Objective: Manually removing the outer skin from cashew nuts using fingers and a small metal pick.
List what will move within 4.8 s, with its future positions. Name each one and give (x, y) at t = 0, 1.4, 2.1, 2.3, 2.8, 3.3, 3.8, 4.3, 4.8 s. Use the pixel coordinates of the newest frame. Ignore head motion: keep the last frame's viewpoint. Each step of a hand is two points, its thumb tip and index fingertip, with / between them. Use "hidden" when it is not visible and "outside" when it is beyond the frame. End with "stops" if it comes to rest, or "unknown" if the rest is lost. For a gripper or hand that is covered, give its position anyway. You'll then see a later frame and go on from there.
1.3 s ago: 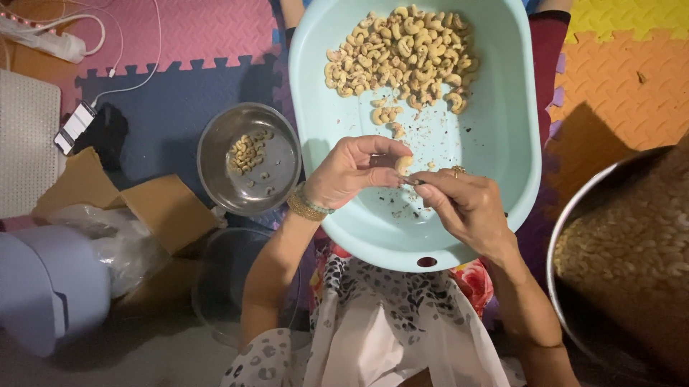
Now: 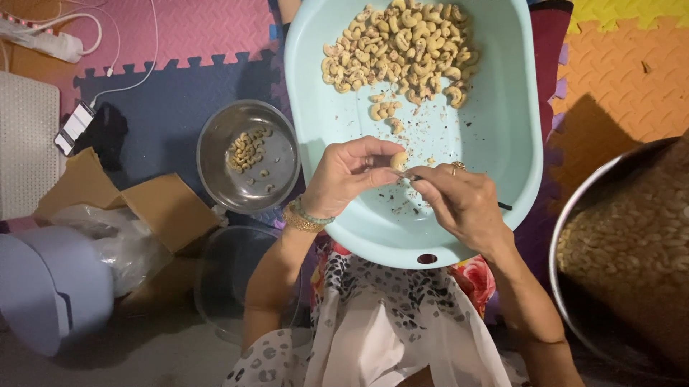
small metal pick with black handle: (422, 180) (419, 177) (417, 172) stops
cashew nut: (398, 160) (394, 160) (390, 163) (388, 160) (390, 161) (388, 160) (385, 160) (384, 161) (381, 165)
left hand: (390, 178)/(399, 155) (381, 170)/(393, 151) (379, 170)/(390, 151) (378, 169)/(387, 150) (380, 167)/(390, 151) (378, 164)/(389, 148) (375, 162)/(386, 147) (374, 164)/(385, 148) (373, 167)/(384, 156)
right hand: (418, 182)/(408, 175) (414, 180)/(403, 172) (411, 172)/(405, 166) (415, 167)/(410, 157) (414, 169)/(409, 159) (411, 177)/(402, 169) (414, 177)/(403, 171) (413, 172)/(407, 160) (415, 170)/(411, 158)

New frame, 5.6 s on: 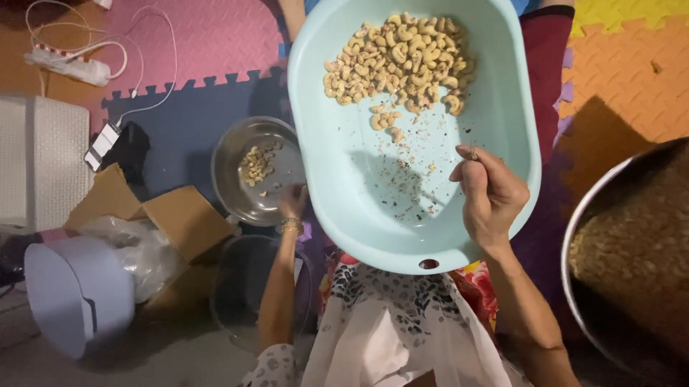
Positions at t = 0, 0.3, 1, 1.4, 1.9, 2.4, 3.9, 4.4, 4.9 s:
small metal pick with black handle: (473, 161) (486, 155) (480, 154) (481, 153) (469, 152) (459, 172) (435, 172) (434, 166) (432, 172)
cashew nut: (317, 172) (300, 171) hidden hidden hidden hidden hidden hidden hidden
cashew nut: hidden hidden hidden hidden (422, 129) (431, 153) (415, 154) stops
left hand: (310, 183)/(304, 184) (304, 180)/(297, 171) (338, 111)/(338, 96) (413, 53)/(414, 49) (413, 134)/(425, 117) (418, 171)/(427, 147) (409, 171)/(408, 151) (404, 169)/(407, 152) (406, 173)/(403, 146)
right hand: (471, 159)/(458, 147) (480, 151)/(473, 141) (477, 156)/(469, 143) (481, 154)/(471, 142) (443, 151)/(450, 130) (435, 172)/(439, 159) (432, 172)/(422, 165) (432, 167)/(426, 154) (431, 173)/(423, 161)

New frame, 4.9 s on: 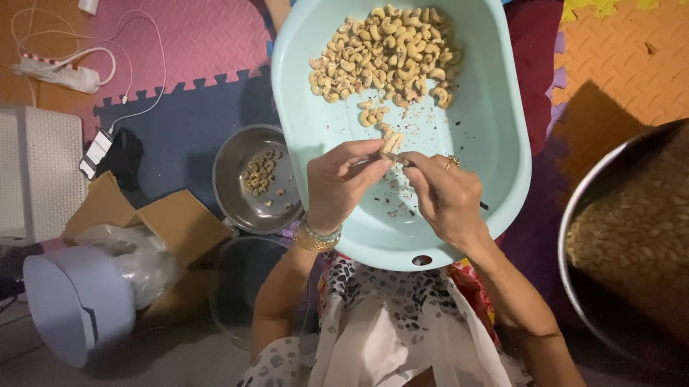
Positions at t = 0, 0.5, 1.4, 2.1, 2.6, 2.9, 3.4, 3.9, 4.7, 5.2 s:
small metal pick with black handle: (413, 166) (412, 165) (412, 161) (415, 160) (423, 146) (425, 155) (418, 154) (425, 160) (412, 165) (420, 156)
cashew nut: (391, 145) (390, 145) (386, 152) (386, 152) (386, 151) (393, 161) (388, 157) (397, 168) (379, 154) (388, 155)
left hand: (388, 168)/(383, 141) (390, 167)/(381, 143) (389, 168)/(379, 145) (388, 167)/(379, 146) (383, 161)/(382, 140) (387, 165)/(391, 149) (376, 161)/(388, 146) (384, 173)/(398, 157) (376, 168)/(368, 151) (379, 171)/(375, 154)
right hand: (413, 167)/(404, 155) (408, 166)/(402, 157) (411, 158)/(400, 155) (411, 159)/(401, 155) (416, 146)/(405, 137) (403, 156)/(402, 145) (415, 155)/(403, 150) (402, 162)/(404, 149) (412, 166)/(401, 153) (411, 158)/(405, 143)

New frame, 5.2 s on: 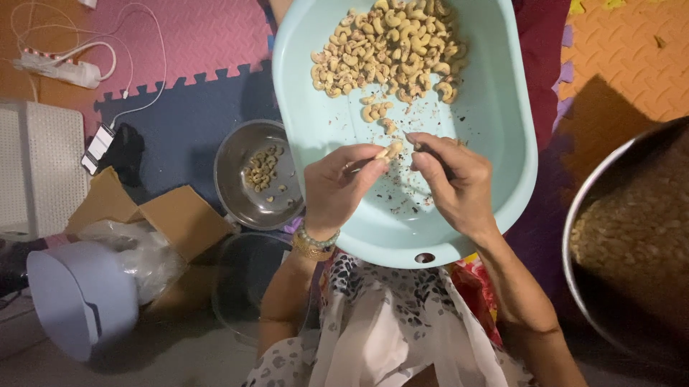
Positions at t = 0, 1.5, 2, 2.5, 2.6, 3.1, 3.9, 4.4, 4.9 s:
small metal pick with black handle: (424, 152) (406, 164) (409, 159) (409, 155) (411, 152) (421, 163) (424, 163) (419, 164) (406, 171)
cashew nut: (391, 151) (374, 148) (373, 147) (380, 153) (381, 155) (390, 160) (394, 159) (389, 157) (385, 148)
left hand: (382, 167)/(378, 150) (369, 160)/(367, 147) (368, 159)/(363, 146) (372, 163)/(366, 152) (374, 164)/(368, 153) (386, 173)/(379, 146) (384, 170)/(381, 155) (384, 171)/(383, 151) (375, 167)/(371, 149)
right hand: (415, 154)/(409, 138) (407, 162)/(399, 152) (408, 158)/(401, 150) (410, 158)/(401, 150) (412, 154)/(404, 145) (399, 164)/(398, 154) (406, 164)/(400, 149) (401, 162)/(395, 144) (400, 173)/(392, 163)

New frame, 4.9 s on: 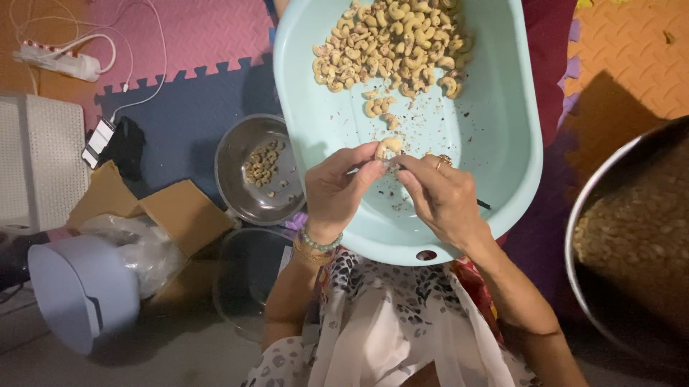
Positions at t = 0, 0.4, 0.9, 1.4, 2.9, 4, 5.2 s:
small metal pick with black handle: (409, 169) (408, 168) (408, 165) (427, 161) (407, 169) (489, 166) (455, 136)
cashew nut: (389, 146) (389, 148) (388, 150) (397, 159) (382, 157) hidden hidden
left hand: (378, 165)/(374, 147) (379, 167)/(375, 149) (379, 169)/(374, 153) (391, 173)/(387, 151) (382, 177)/(377, 150) (411, 52)/(418, 34) (408, 147)/(424, 141)
right hand: (403, 171)/(395, 161) (402, 169)/(398, 159) (404, 162)/(397, 157) (404, 162)/(406, 146) (400, 172)/(392, 161) (502, 148)/(481, 140) (446, 141)/(435, 134)

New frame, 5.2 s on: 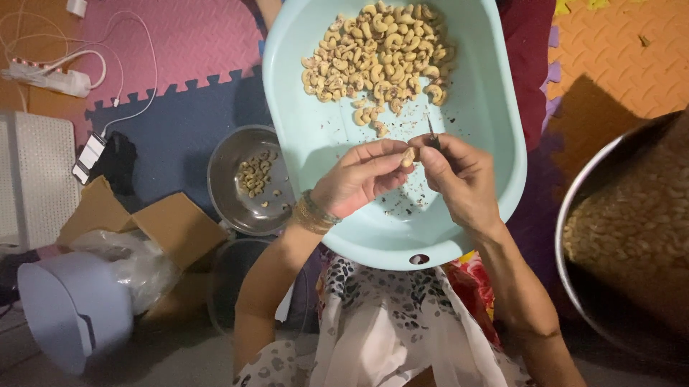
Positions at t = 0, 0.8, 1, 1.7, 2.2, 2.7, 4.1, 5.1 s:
small metal pick with black handle: (436, 145) (438, 165) (441, 169) (437, 173) (442, 169) (418, 171) (404, 177) (399, 180)
cashew nut: (408, 157) (411, 162) (408, 159) (409, 159) (401, 169) (391, 163) (374, 168) (373, 169)
left hand: (392, 157)/(408, 150) (398, 167)/(408, 153) (402, 165)/(408, 148) (391, 164)/(403, 149) (394, 177)/(403, 156) (389, 179)/(390, 156) (373, 187)/(368, 162) (372, 187)/(364, 162)
right hand: (427, 151)/(417, 144) (410, 165)/(416, 152) (411, 167)/(417, 154) (409, 168)/(413, 157) (409, 174)/(415, 166) (423, 173)/(408, 160) (396, 178)/(389, 170) (392, 183)/(383, 178)

